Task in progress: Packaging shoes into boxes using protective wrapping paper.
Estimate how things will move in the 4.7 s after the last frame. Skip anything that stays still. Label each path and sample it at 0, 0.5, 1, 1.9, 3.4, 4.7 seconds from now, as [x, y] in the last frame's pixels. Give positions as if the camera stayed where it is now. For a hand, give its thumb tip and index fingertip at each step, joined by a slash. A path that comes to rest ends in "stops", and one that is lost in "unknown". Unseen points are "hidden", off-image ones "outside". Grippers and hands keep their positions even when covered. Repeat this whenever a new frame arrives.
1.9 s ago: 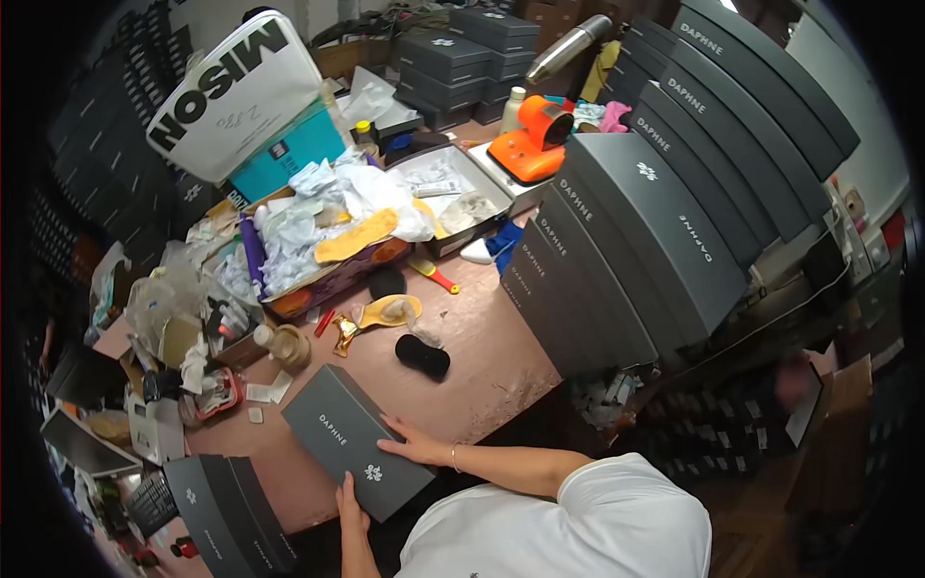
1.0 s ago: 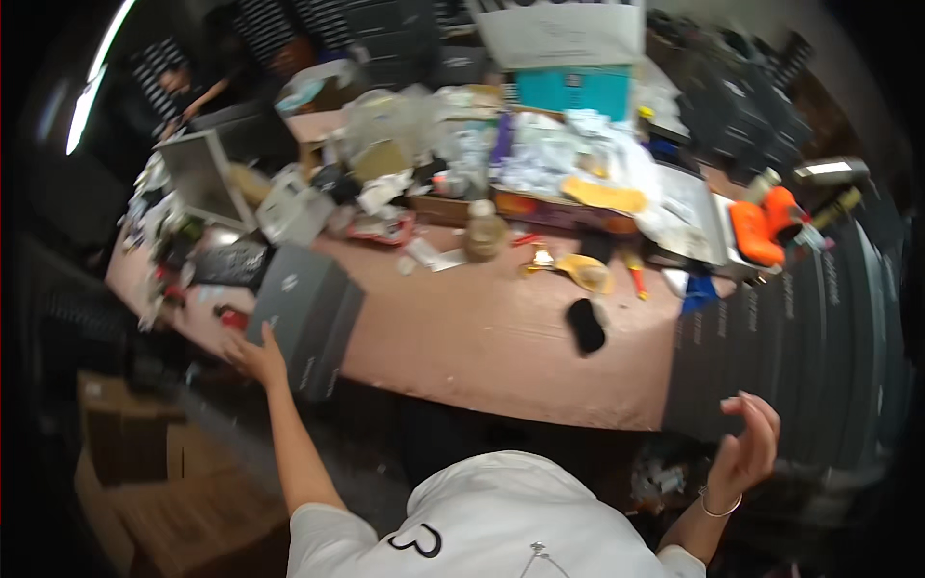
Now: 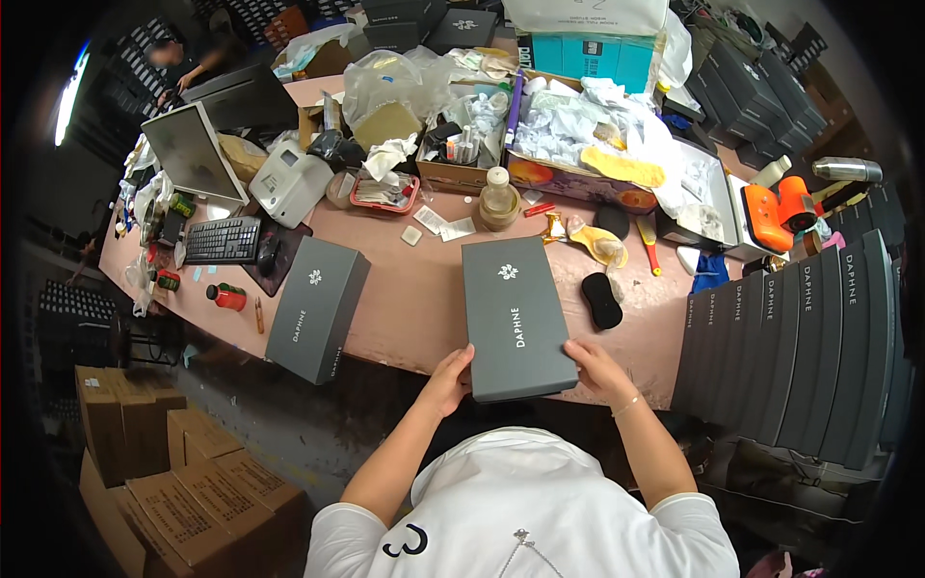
gray shoebox lid: [516, 318] [428, 330] [420, 327] stops
white foam sheet: hidden [516, 326] [443, 328] [437, 327] [611, 317] [540, 313]
translucent white shoe bag: hidden hidden [531, 309] [503, 311] [647, 372] [650, 351]
left hand: [470, 350]/[474, 347] [413, 334]/[392, 303] [458, 324]/[452, 313] [490, 334]/[475, 306] [496, 349]/[476, 315] [492, 336]/[482, 317]
right hand: [565, 342]/[558, 350] [547, 357]/[545, 342] [499, 348]/[483, 315] [497, 354]/[503, 345] [584, 389]/[573, 387] [508, 302]/[524, 269]

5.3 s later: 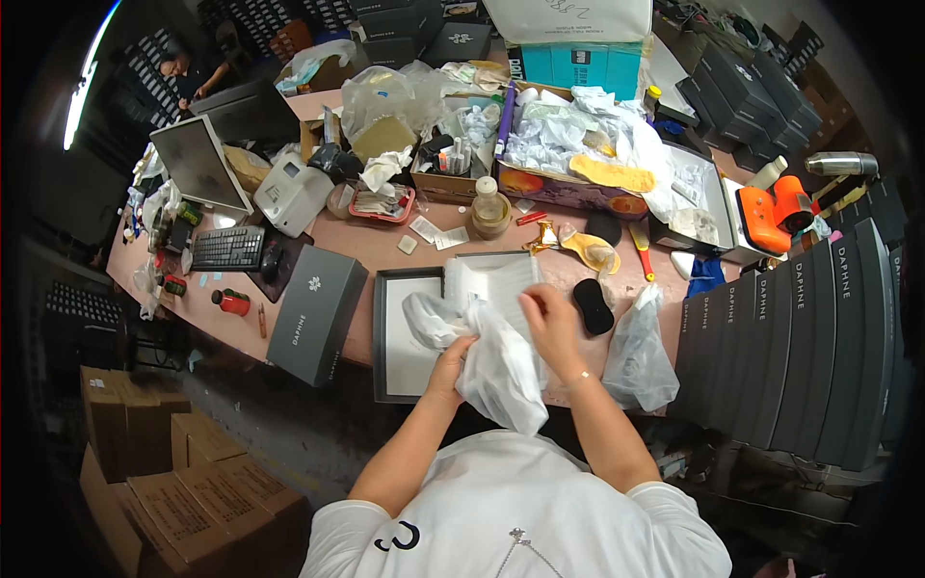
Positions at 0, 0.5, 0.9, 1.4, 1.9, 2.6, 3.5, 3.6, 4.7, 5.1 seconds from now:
translucent white shoe bag: [487, 361] [478, 359] [499, 334] [544, 322] [514, 355] [519, 370] [491, 293] stops
black pointed high-heel shoe: [477, 348] [477, 353] [536, 344] [564, 291] [549, 339] [570, 312] [502, 357] [500, 358] [468, 365] [462, 361]
crumpled white paper wad: hidden hidden hidden hidden hidden hidden [494, 335] [491, 336] [464, 349] [460, 349]
left hand: [476, 336]/[486, 326] [412, 328]/[450, 314] [416, 272]/[450, 269] [488, 335]/[501, 300] [475, 296]/[508, 310] [480, 374]/[488, 383] [471, 344]/[506, 345] [467, 347]/[502, 346] [443, 368]/[464, 367] [438, 368]/[454, 366]
right hand: [521, 305]/[523, 302] [512, 402]/[507, 357] [510, 386]/[507, 348] [587, 296]/[600, 282] [570, 336]/[583, 300] [596, 305]/[610, 283] [507, 345]/[501, 331] [505, 346]/[497, 332] [466, 374]/[471, 339] [455, 373]/[467, 343]

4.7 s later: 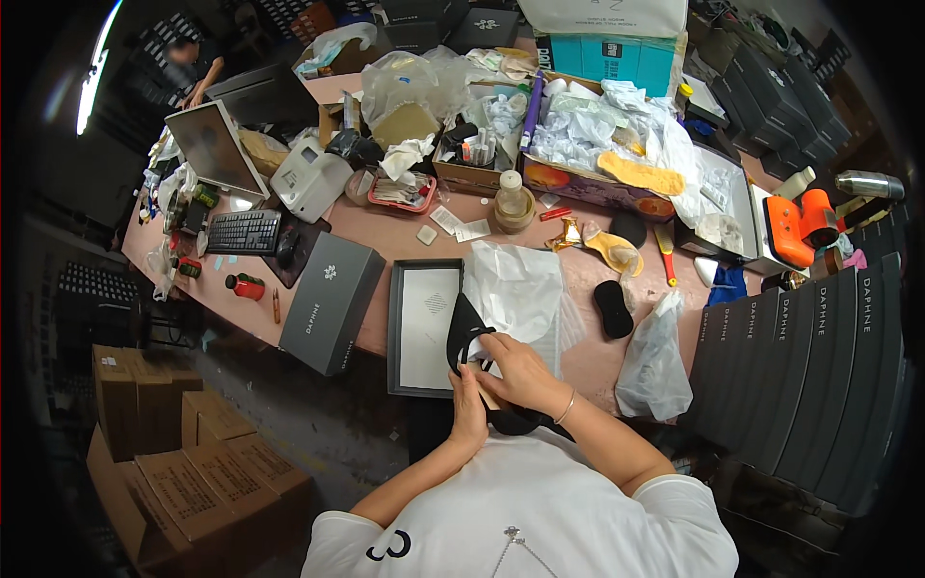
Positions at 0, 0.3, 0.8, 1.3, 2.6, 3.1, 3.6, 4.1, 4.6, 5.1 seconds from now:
black pointed high-heel shoe: [481, 364] [476, 360] [482, 357] [483, 362] [449, 347] [469, 388] [467, 390] [474, 394] [480, 394] [484, 389]
white toe insert: hidden hidden hidden [483, 348] [524, 289] stops
left hand: [456, 366]/[477, 365] [450, 365]/[467, 363] [457, 358]/[468, 351] [457, 365]/[472, 353] [406, 342]/[449, 335] [427, 323]/[454, 329] [439, 323]/[454, 327] [445, 324]/[458, 332] [448, 316]/[473, 330] [447, 314]/[469, 331]
right hand: [479, 373]/[486, 339] [468, 372]/[481, 341] [481, 362]/[491, 335] [469, 364]/[476, 336] [478, 349]/[479, 335] [433, 376]/[449, 366] [456, 411]/[451, 396] [459, 363]/[463, 354] [462, 373]/[462, 363] [444, 388]/[456, 367]

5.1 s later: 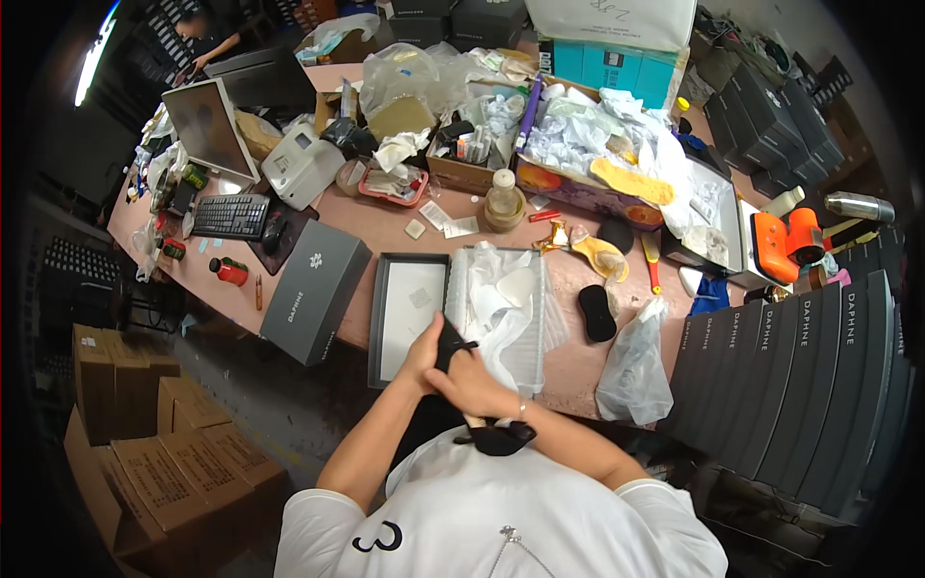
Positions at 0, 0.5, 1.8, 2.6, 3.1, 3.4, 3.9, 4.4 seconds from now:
black pointed high-heel shoe: [467, 386] [458, 382] [448, 368] [456, 381] [452, 359] [459, 371] [474, 374] [417, 289]
crumpled white paper wad: hidden hidden hidden [495, 305] [449, 338] [454, 352] [474, 355] hidden
white toe insert: [515, 286] [515, 286] [440, 346] [445, 356] hidden hidden hidden hidden
left hand: [433, 309]/[454, 328] [428, 333]/[464, 334] [443, 354]/[457, 360] [441, 366]/[451, 363] [428, 348]/[448, 349] [442, 360]/[452, 358] [460, 365]/[475, 370] [428, 313]/[411, 289]
right hand: [427, 383]/[439, 363] [508, 327]/[509, 295] [504, 297]/[492, 285] [462, 345]/[442, 306] [463, 352]/[465, 334] [460, 366]/[460, 354] [467, 360]/[481, 310] [612, 370]/[634, 362]

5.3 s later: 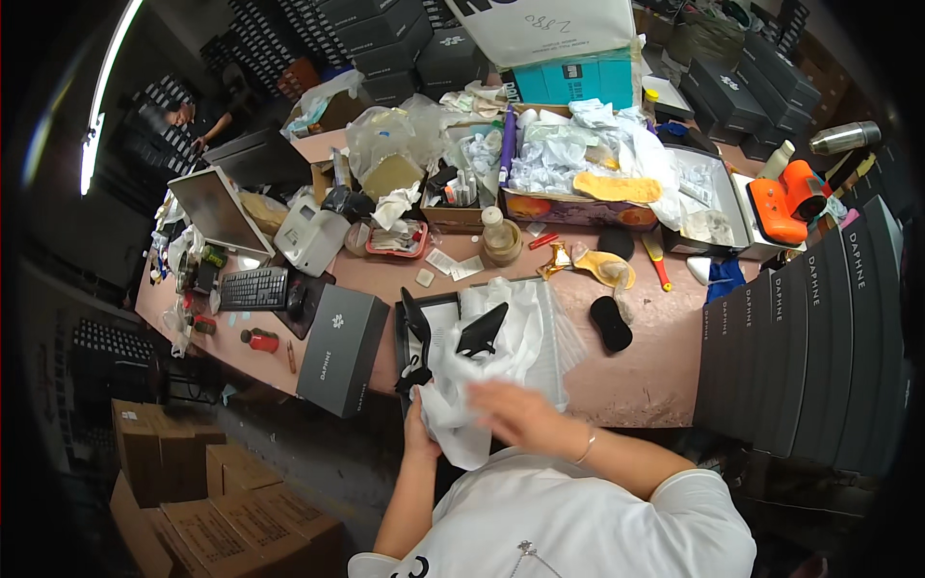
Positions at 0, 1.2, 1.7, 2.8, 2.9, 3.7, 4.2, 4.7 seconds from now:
translucent white shoe bag: [460, 397] [485, 294] stops
black pointed high-heel shoe: [471, 354] [509, 397] [479, 403] [454, 383] [466, 374] [473, 417] [482, 429] [473, 427]
crumpled white paper wad: hidden [516, 380] [473, 383] [482, 356] stops
left hand: [413, 388]/[440, 379] [484, 359]/[524, 379] [439, 382]/[484, 383] [420, 368]/[457, 363] [432, 375]/[467, 365] [439, 359]/[449, 359] [446, 370]/[454, 366] [430, 364]/[450, 358]
right hand: [486, 411]/[478, 389] [529, 353]/[529, 330] [496, 388]/[499, 381] [486, 374]/[481, 354] [459, 392]/[462, 376] [478, 430]/[472, 407] [470, 412]/[474, 404] [471, 428]/[464, 412]

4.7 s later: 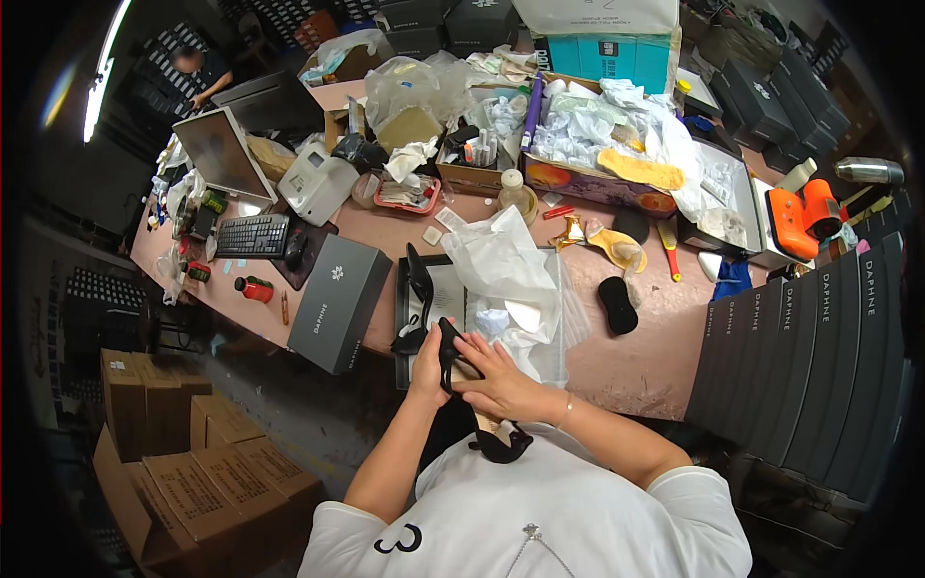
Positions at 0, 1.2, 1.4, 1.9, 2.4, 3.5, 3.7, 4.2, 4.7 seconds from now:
black pointed high-heel shoe: [418, 298] [418, 298] [418, 298] [418, 298] [418, 298] [418, 298] [417, 298] [435, 314] [413, 322]
black pointed high-heel shoe: [471, 394] [483, 371] [473, 382] [469, 373] [461, 379] [515, 335] [499, 330] [505, 332] [523, 339]
crumpled white paper wad: [491, 321] [491, 321] [491, 321] [491, 321] [498, 327] [510, 309] [494, 310] [493, 311] hidden
white toe insert: [525, 315] [480, 368] [464, 370] [461, 352] [454, 358] hidden hidden hidden hidden
left hand: [432, 324]/[454, 320] [452, 358]/[478, 351] [471, 380]/[464, 369] [444, 358]/[478, 356] [441, 363]/[463, 367] [466, 344]/[459, 327] [411, 340]/[400, 321] [454, 317]/[438, 313] [416, 332]/[430, 329]
right hand: [471, 396]/[464, 378] [500, 362]/[501, 358] [486, 374]/[488, 365] [509, 339]/[507, 324] [503, 325]/[508, 295] [502, 317]/[516, 282] [515, 328]/[520, 297] [489, 392]/[501, 370] [551, 409]/[530, 379]

